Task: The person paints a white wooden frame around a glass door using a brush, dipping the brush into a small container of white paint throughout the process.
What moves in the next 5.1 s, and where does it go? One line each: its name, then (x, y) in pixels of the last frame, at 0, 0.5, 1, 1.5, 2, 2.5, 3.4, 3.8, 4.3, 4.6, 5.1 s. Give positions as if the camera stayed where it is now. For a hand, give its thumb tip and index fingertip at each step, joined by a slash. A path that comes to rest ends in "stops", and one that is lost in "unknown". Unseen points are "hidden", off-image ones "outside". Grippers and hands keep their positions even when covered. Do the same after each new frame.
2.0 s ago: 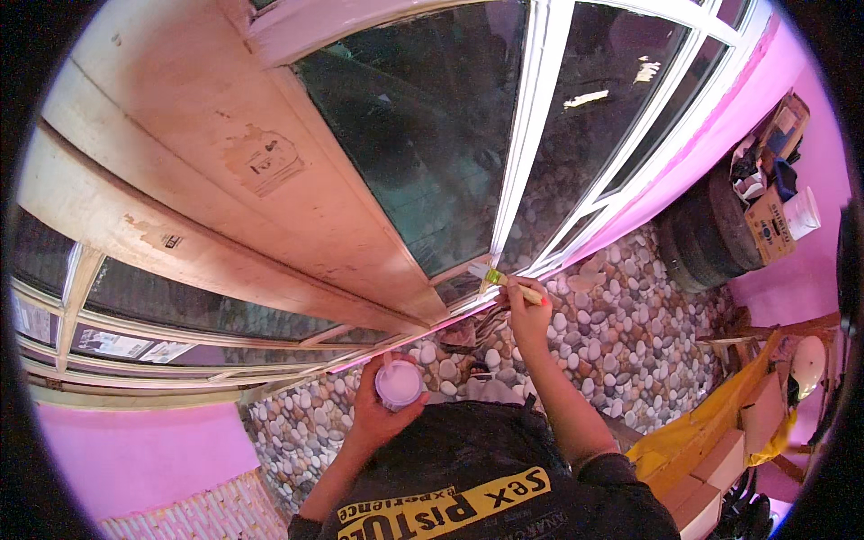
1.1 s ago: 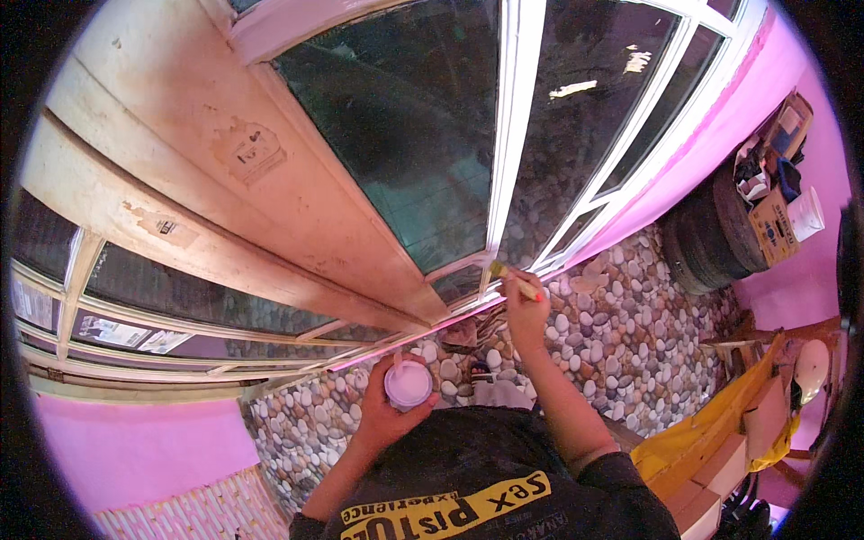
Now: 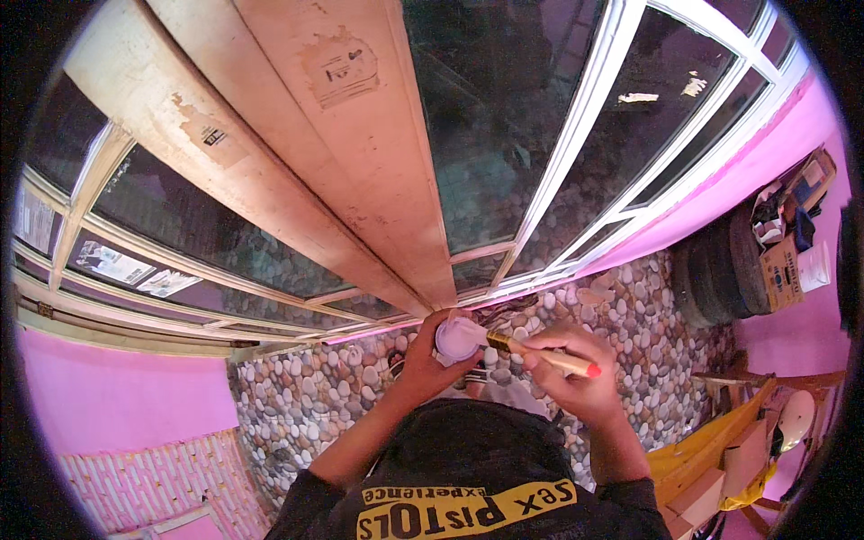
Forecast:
wooden paintbrush with red tip: (529, 352) (510, 358) (512, 359) (516, 359) (529, 356) (524, 354) (509, 297) (497, 284) (497, 286) (516, 278) (520, 277)
small round paint container: (456, 339) (464, 334) (458, 335) (454, 344) (467, 343) (468, 340) (426, 354) stops
left hand: (481, 357)/(458, 311) (484, 356)/(462, 310) (477, 358)/(453, 312) (475, 365)/(459, 322) (487, 361)/(470, 322) (487, 356)/(470, 318) (451, 369)/(426, 330) (446, 373)/(421, 336) unknown
right hand: (528, 361)/(531, 342) (498, 364)/(501, 350) (505, 360)/(508, 349) (518, 362)/(515, 356) (544, 353)/(536, 352) (545, 349)/(537, 349) (515, 298)/(510, 293) (504, 285)/(499, 280) (503, 285)/(499, 281) (518, 277)/(515, 273) (523, 277)/(521, 273)

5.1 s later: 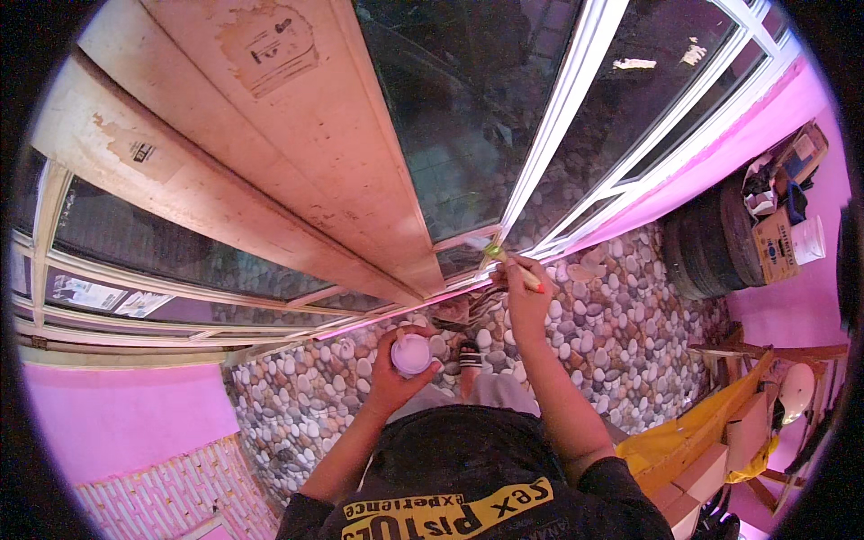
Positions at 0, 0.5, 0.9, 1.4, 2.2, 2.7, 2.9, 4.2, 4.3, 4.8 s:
wooden paintbrush with red tip: (508, 262) (510, 263) (503, 269) (505, 268) (511, 273) (517, 268) (485, 278) (465, 283) (470, 278) (475, 275)
right hand: (511, 263)/(508, 258) (511, 263)/(508, 258) (509, 267)/(506, 261) (511, 269)/(508, 263) (516, 274)/(516, 268) (514, 272)/(518, 263) (488, 285)/(493, 274) (464, 287)/(468, 278) (469, 282)/(473, 274) (474, 281)/(478, 272)

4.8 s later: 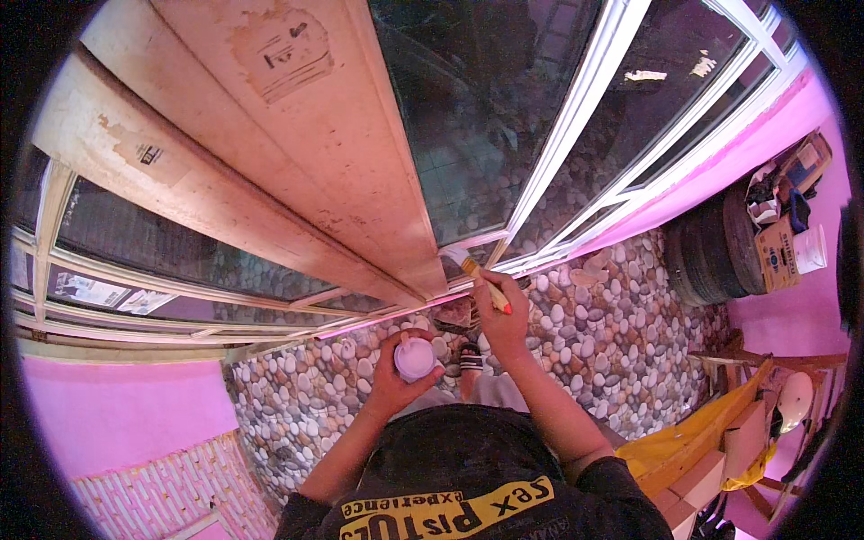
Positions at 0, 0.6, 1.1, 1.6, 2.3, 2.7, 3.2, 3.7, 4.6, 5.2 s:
wooden paintbrush with red tip: (479, 279) (504, 275) (509, 272) (478, 283) (493, 281) (477, 286) (489, 286) (525, 270) (472, 291) (464, 296)
right hand: (478, 286)/(482, 277) (498, 279)/(503, 271) (505, 276)/(509, 267) (479, 289)/(482, 278) (488, 285)/(493, 275) (478, 291)/(480, 281) (492, 294)/(495, 282) (521, 277)/(527, 269) (469, 298)/(473, 287) (464, 300)/(467, 289)

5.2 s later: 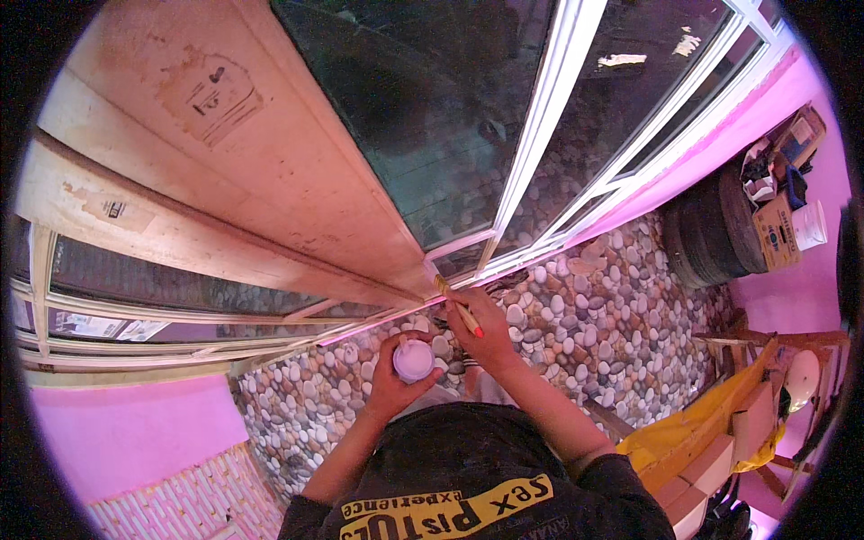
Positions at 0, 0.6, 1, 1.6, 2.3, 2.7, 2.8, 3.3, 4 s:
wooden paintbrush with red tip: (454, 300) (513, 273) (547, 267) (553, 286) (530, 324) (566, 339) (574, 339) (614, 283) (690, 249)
small round paint container: (413, 359) (416, 358) (415, 360) (425, 374) (406, 399) (418, 415) (422, 414) (464, 389) (551, 329)
left hand: (440, 374)/(412, 335) (442, 374)/(413, 334) (443, 374)/(413, 336) (454, 386)/(421, 351) (433, 409)/(399, 381) (445, 427)/(411, 397) (448, 426)/(412, 397) (498, 393)/(456, 368) (584, 332)/(541, 306)
right hand: (454, 304)/(456, 293) (514, 276)/(519, 269) (546, 270)/(549, 264) (556, 289)/(552, 282) (536, 326)/(531, 318) (578, 346)/(571, 333) (583, 344)/(576, 330) (629, 284)/(618, 275) (703, 254)/(694, 242)

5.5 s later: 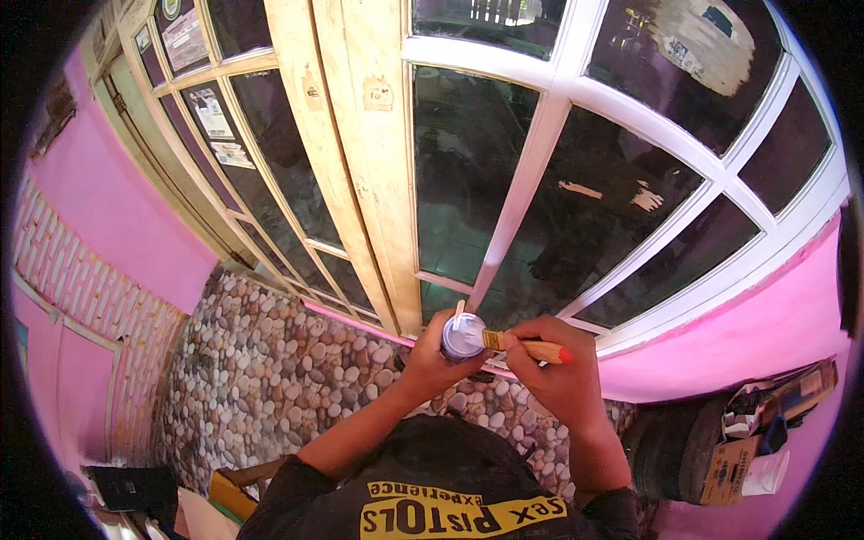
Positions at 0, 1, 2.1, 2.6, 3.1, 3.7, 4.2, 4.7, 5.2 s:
wooden paintbrush with red tip: (514, 344) (556, 306) (612, 186) (622, 194) (639, 202) (659, 218) (674, 225) (685, 236) (547, 338)
small round paint container: (463, 336) (458, 322) (404, 328) (402, 330) (405, 330) (407, 330) (411, 331) (416, 335) (433, 331)
left hand: (486, 357)/(469, 313) (477, 345)/(463, 302) (428, 352)/(413, 312) (425, 353)/(410, 315) (428, 354)/(412, 315) (430, 353)/(416, 316) (433, 353)/(421, 317) (438, 357)/(426, 320) (452, 354)/(441, 310)
right hand: (510, 342)/(516, 339) (583, 313)/(570, 304) (601, 209)/(622, 194) (610, 213)/(631, 204) (619, 219)/(639, 210) (643, 235)/(662, 226) (659, 241)/(675, 233) (671, 250)/(688, 242) (558, 343)/(562, 335)

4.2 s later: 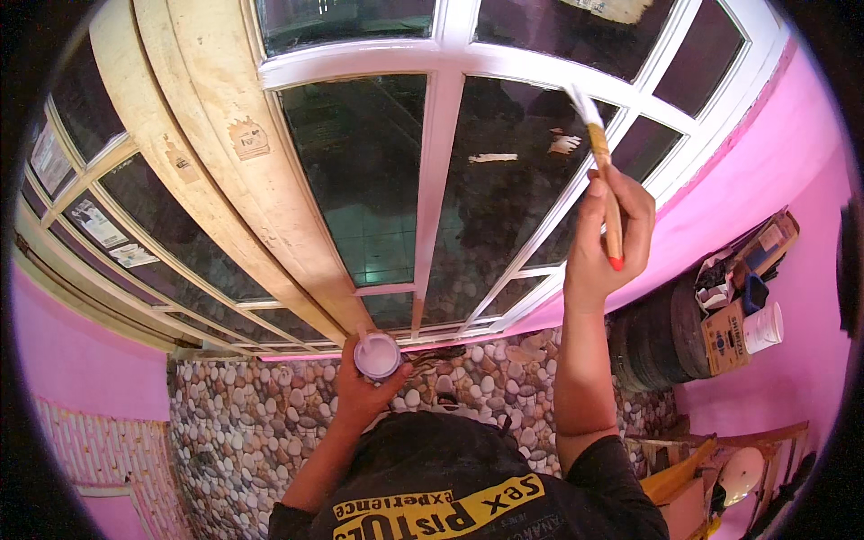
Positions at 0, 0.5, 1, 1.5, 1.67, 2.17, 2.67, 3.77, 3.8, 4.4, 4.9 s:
wooden paintbrush with red tip: (602, 165) (615, 170) (515, 319) (443, 349) (437, 349) (466, 325) (459, 327) (524, 164) (523, 163) (502, 164) (483, 180)
small round paint container: (377, 356) (383, 357) (397, 347) (404, 339) (402, 339) (400, 337) (392, 334) (367, 349) stops
left hand: (408, 368)/(379, 339) (414, 369)/(385, 339) (425, 360)/(395, 323) (430, 357)/(401, 313) (429, 357)/(398, 313) (428, 351)/(396, 311) (423, 349)/(393, 310) (400, 361)/(371, 330) stops
right hand: (591, 185)/(606, 172) (604, 187)/(620, 176) (529, 320)/(529, 310) (437, 358)/(440, 342) (430, 357)/(435, 340) (469, 319)/(468, 316) (484, 317)/(473, 319) (519, 191)/(540, 168) (518, 190)/(538, 166) (491, 192)/(509, 173) (478, 203)/(498, 183)

